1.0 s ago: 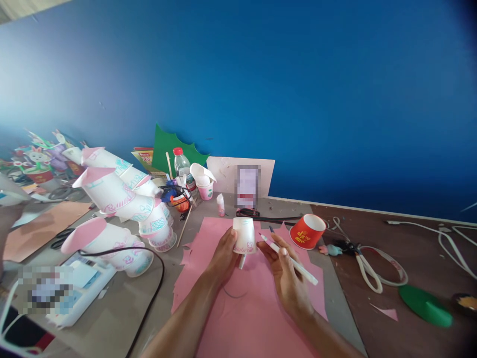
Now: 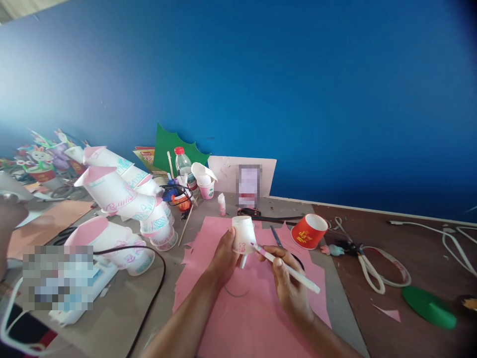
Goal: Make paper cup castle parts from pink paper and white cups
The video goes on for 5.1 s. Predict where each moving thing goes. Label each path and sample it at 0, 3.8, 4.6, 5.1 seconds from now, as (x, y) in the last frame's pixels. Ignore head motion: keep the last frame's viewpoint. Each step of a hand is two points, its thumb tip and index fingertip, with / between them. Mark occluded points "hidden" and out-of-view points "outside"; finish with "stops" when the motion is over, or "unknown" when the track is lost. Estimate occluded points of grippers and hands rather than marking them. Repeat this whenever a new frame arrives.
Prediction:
left hand: (231, 226)/(240, 240) (233, 223)/(251, 224) (231, 223)/(248, 231) (231, 224)/(249, 235)
right hand: (275, 258)/(264, 251) (268, 263)/(262, 254) stops

